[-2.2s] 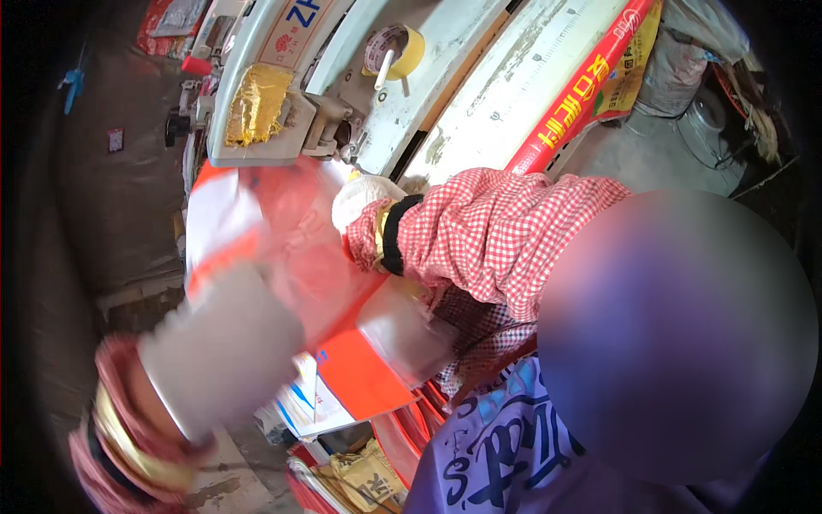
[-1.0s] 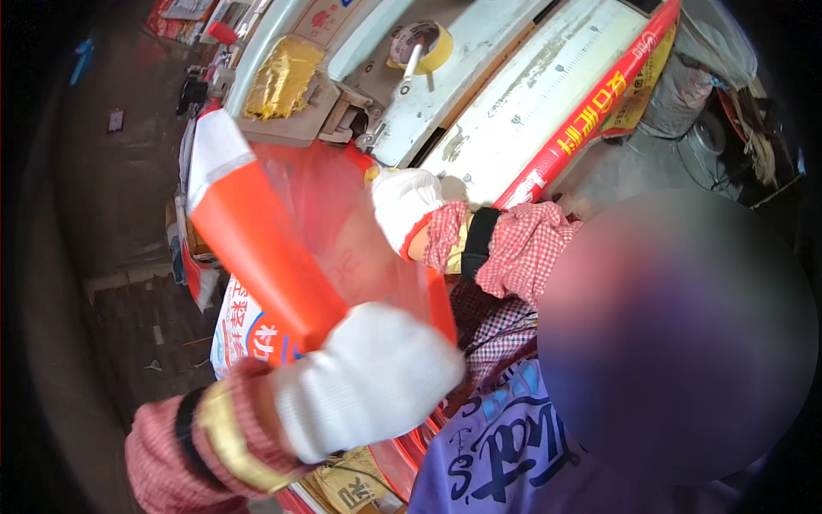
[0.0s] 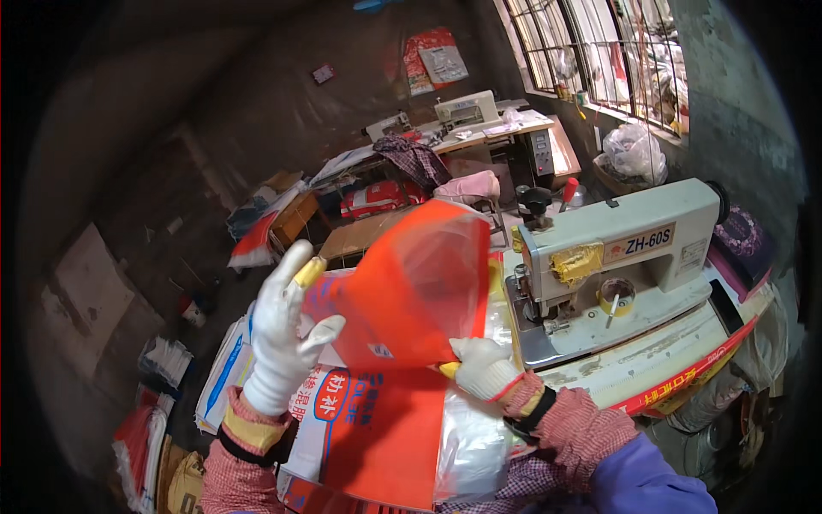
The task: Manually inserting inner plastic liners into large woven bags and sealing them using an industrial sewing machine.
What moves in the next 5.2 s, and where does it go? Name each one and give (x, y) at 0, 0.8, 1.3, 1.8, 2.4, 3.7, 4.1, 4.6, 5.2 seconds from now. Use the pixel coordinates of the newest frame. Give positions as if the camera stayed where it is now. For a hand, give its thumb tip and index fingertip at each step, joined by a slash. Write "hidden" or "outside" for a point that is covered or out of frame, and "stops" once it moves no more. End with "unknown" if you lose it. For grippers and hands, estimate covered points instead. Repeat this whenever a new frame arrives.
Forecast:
orange and white woven bag with clear liner: (398, 296) (359, 383) (330, 439) (332, 470) (308, 479) outside outside outside outside
orange and white woven bag with clear liner: (347, 418) (347, 418) (347, 418) (347, 418) (347, 418) (347, 418) (347, 418) (347, 418) (399, 422)
left hand: (344, 323)/(323, 276) (281, 410)/(285, 415) (313, 512)/(341, 503) outside outside outside outside outside (460, 436)/(457, 432)
right hand: (442, 368)/(457, 358) (440, 496)/(444, 489) (453, 333)/(444, 325) (497, 423)/(486, 402) (425, 400)/(415, 383) (300, 462)/(306, 459) (401, 478)/(399, 471) (399, 490)/(396, 487) outside

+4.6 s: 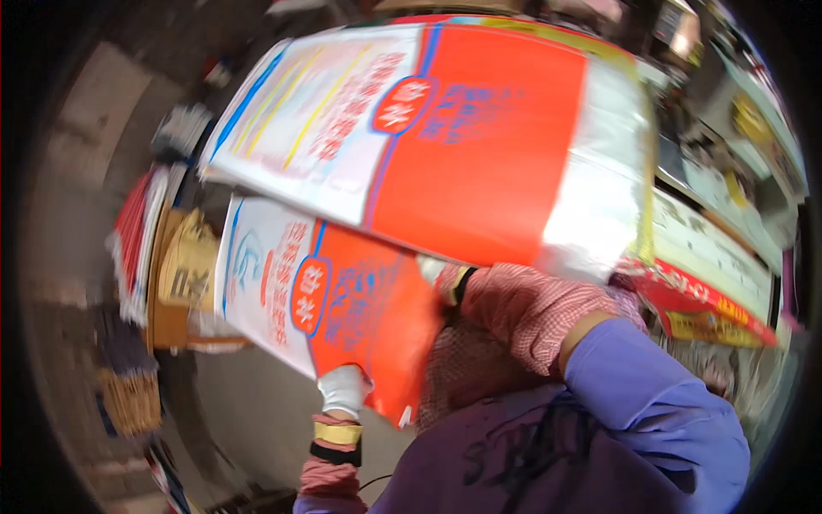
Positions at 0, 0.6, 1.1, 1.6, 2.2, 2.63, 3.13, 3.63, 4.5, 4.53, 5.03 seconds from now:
orange and white woven bag with clear liner: (321, 302) (320, 324) stops
orange and white woven bag with clear liner: (417, 128) (431, 124) (433, 130) (449, 130) (425, 146) (426, 219) (406, 201) (433, 112) (460, 152) (455, 153) (495, 208)
left hand: (369, 379)/(359, 382) (566, 212)/(562, 206) (534, 282)/(541, 280) (509, 102)/(503, 104) (464, 379)/(472, 377) (626, 129)/(643, 96) (565, 38)/(585, 24) unknown
right hand: (427, 264)/(424, 258) (496, 340)/(489, 334) (591, 203)/(577, 222) (610, 207)/(619, 203) (552, 78)/(554, 83) (537, 102)/(535, 73) (514, 158)/(500, 143) (486, 310)/(484, 308) (632, 226)/(618, 222) (631, 223)/(620, 219) (660, 298)/(653, 286)

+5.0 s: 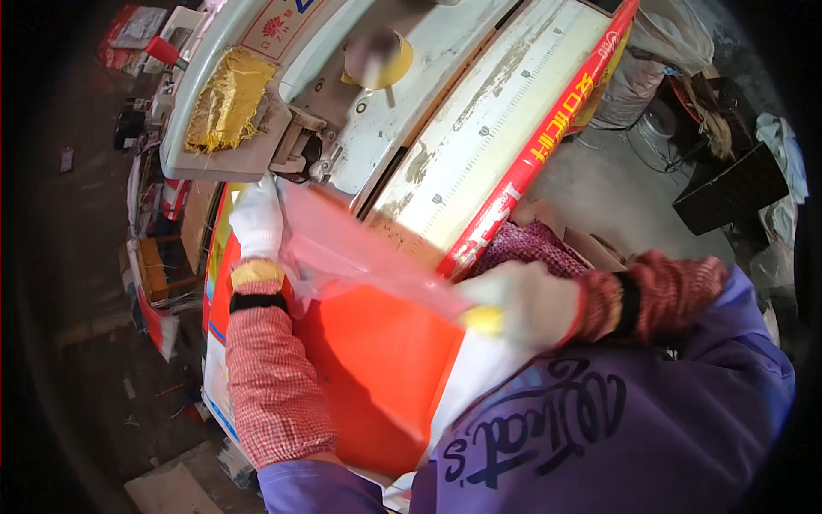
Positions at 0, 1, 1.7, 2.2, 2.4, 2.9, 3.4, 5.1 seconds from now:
orange and white woven bag with clear liner: (366, 347) (351, 319) (261, 240) (270, 289) (280, 300) (269, 290) (264, 304) (274, 305)
left hand: (262, 195)/(257, 191) (249, 169)/(247, 170) (371, 305)/(393, 271) (289, 345)/(280, 355) (306, 316)/(278, 344) (432, 412)/(436, 392) (361, 417)/(324, 416) (265, 288)/(267, 258)
right hand: (459, 324)/(447, 317) (455, 262)/(451, 257) (339, 209)/(333, 200) (329, 195)/(322, 188) (326, 194)/(324, 186) (339, 267)/(340, 253) (345, 254)/(352, 248) (332, 226)/(324, 242)

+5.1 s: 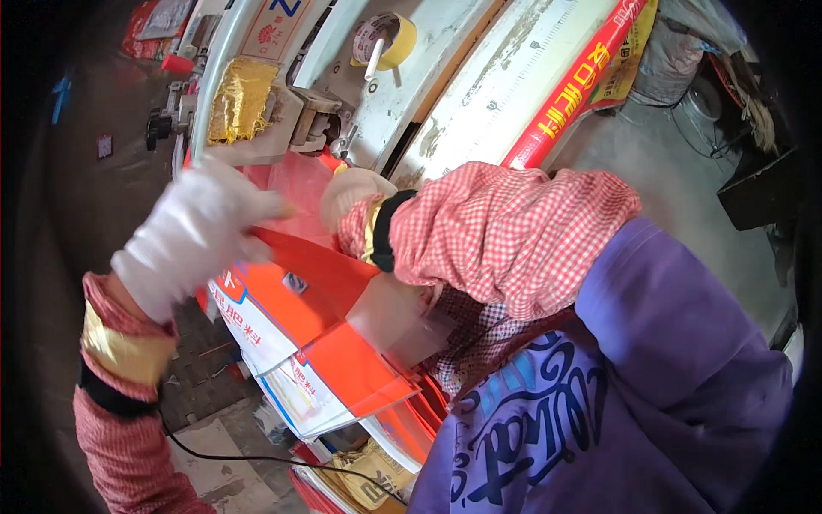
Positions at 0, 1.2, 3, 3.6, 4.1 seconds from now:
orange and white woven bag with clear liner: (289, 270) (163, 305) (336, 399) (305, 417) (309, 480)
left hand: (275, 256)/(276, 231) (231, 355)/(225, 349) (322, 420)/(320, 415) (370, 443)/(348, 438) (427, 461)/(439, 444)
right hand: (350, 198)/(342, 213) (309, 215)/(304, 209) (294, 356)/(282, 348) (386, 291)/(361, 284) (350, 310)/(336, 295)

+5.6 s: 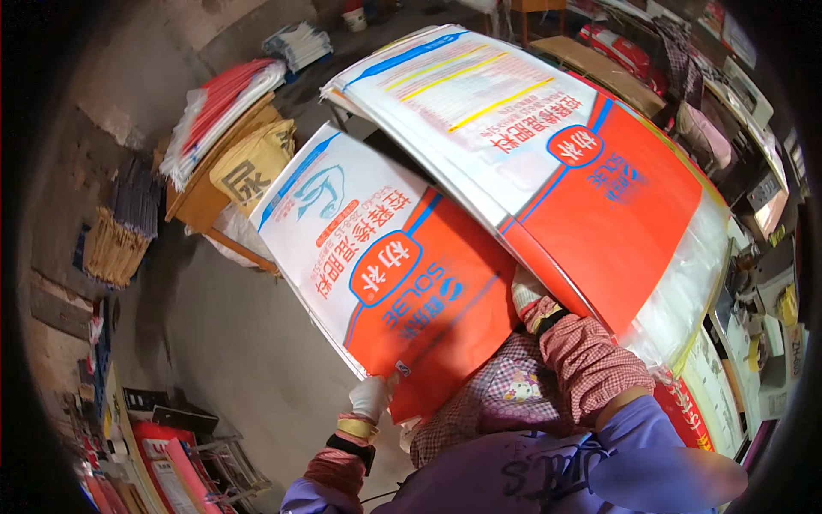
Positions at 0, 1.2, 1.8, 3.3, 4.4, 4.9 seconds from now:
orange and white woven bag with clear liner: (392, 270) (532, 339) stops
orange and white woven bag with clear liner: (565, 154) (558, 157) (553, 150) (574, 143) (523, 171) (564, 187)
left hand: (397, 377)/(384, 389) (660, 273)/(655, 259) (671, 279)/(666, 267) (680, 221)/(678, 212) (720, 153)/(715, 147) unknown
right hand: (510, 284)/(510, 280) (712, 302)/(706, 287) (682, 255)/(677, 265) (674, 235)/(673, 225) (650, 232)/(641, 223) (590, 357)/(586, 345)

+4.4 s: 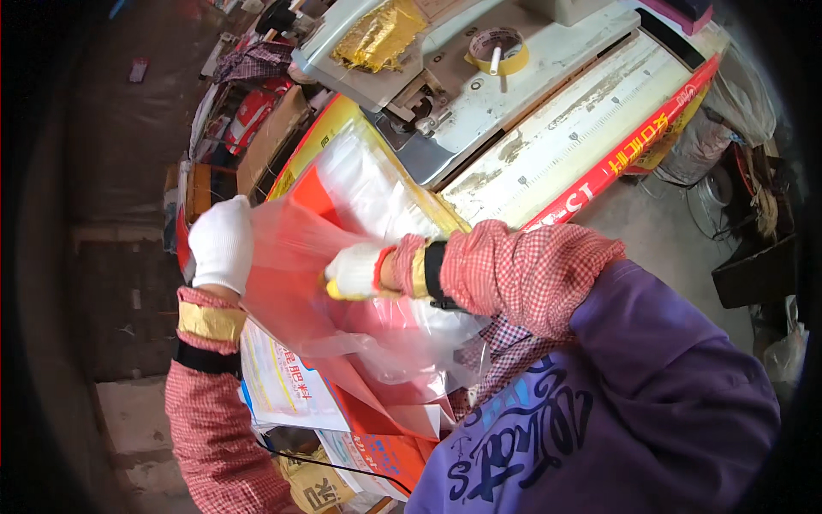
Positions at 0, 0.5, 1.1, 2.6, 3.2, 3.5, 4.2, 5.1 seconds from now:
orange and white woven bag with clear liner: (321, 328) (349, 305) (363, 311) (402, 244) (350, 157) (383, 205) (362, 214) (338, 186)
left hand: (239, 215)/(240, 209) (199, 91)/(194, 88) (247, 78)/(235, 90) (323, 94)/(318, 97) (475, 210)/(474, 190) (480, 231)/(451, 234) (405, 420)/(383, 391) (342, 202)/(321, 154)
right hand: (330, 299)/(330, 292) (447, 363)/(441, 357) (445, 272)/(435, 258) (452, 208)/(454, 204) (423, 165)/(414, 164) (433, 161)/(422, 155) (453, 218)/(454, 198) (389, 163)/(391, 176)

